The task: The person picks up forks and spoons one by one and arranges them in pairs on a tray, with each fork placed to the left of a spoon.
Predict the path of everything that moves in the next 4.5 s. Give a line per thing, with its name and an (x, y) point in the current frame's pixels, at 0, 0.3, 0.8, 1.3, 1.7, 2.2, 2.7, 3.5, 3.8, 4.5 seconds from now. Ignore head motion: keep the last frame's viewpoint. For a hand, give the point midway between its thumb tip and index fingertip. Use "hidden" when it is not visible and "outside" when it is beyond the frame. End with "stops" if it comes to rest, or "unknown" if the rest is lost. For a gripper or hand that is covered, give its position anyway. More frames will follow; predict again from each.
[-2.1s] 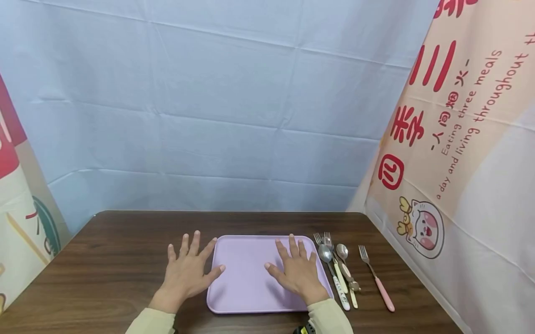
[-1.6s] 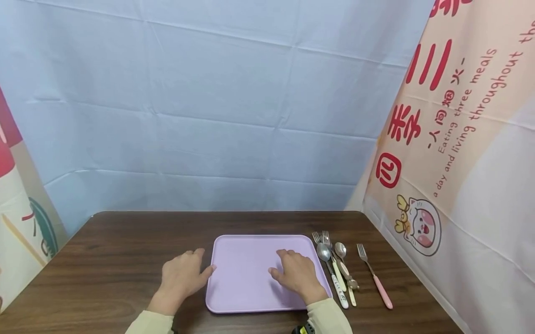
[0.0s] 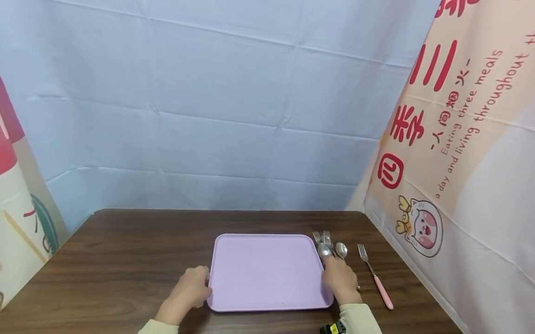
fork with thick cream handle: (333, 258) (335, 262) (336, 262) (336, 258) (332, 258) (307, 260) (279, 264) (244, 269) (235, 271) (227, 272)
right hand: (332, 269) (344, 273) (347, 276) (347, 272) (342, 270) (319, 274) (291, 279) (256, 286) (245, 289) (234, 290)

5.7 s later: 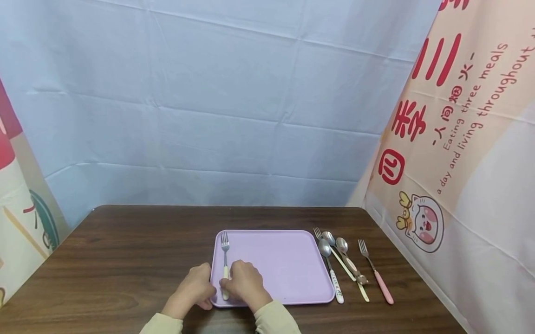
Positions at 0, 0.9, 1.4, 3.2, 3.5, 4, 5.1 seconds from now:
right hand: (234, 282) (239, 286) (262, 273) unknown

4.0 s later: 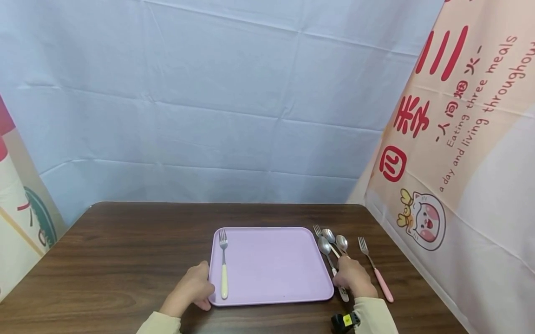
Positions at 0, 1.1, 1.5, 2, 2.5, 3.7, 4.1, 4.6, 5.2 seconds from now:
spoon with patterned white handle: (334, 268) (336, 260) (335, 260) (330, 263) (314, 259) (264, 264) (254, 265) (246, 265) (241, 264)
right hand: (346, 278) (347, 272) (346, 272) (341, 274) (327, 270) (276, 275) (267, 276) (258, 276) (252, 275)

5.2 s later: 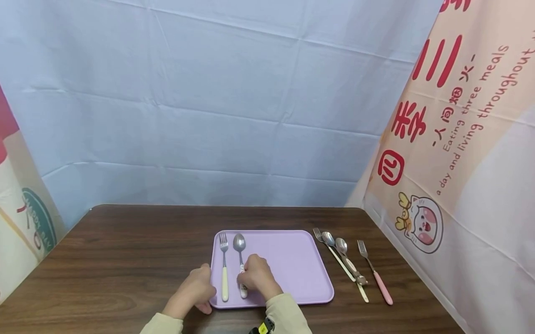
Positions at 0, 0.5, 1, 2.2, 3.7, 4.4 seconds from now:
right hand: (253, 277) (250, 276) (248, 274) (261, 274) (328, 263) (343, 266)

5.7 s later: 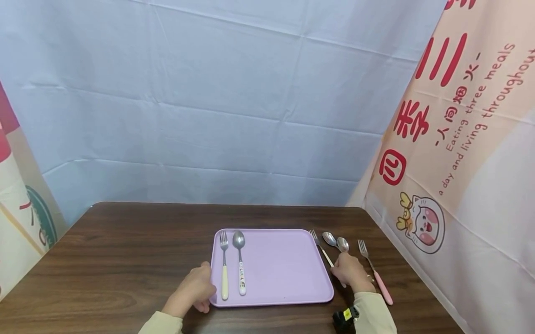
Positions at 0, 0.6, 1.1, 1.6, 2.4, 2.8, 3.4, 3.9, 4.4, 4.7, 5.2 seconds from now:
fork with slim ivory handle: (327, 259) (330, 262) (331, 263) (335, 253) (315, 255) (298, 257) (280, 265) (264, 266) (260, 265) stops
right hand: (343, 272) (343, 274) (344, 275) (347, 265) (327, 266) (312, 269) (292, 274) (276, 276) (270, 275) stops

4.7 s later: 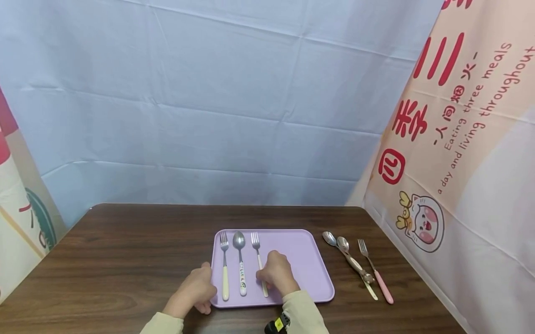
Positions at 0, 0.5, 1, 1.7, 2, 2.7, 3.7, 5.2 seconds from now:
right hand: (270, 275) (270, 275) (268, 273) (263, 275) (264, 275) (301, 263) (347, 259) (359, 262)

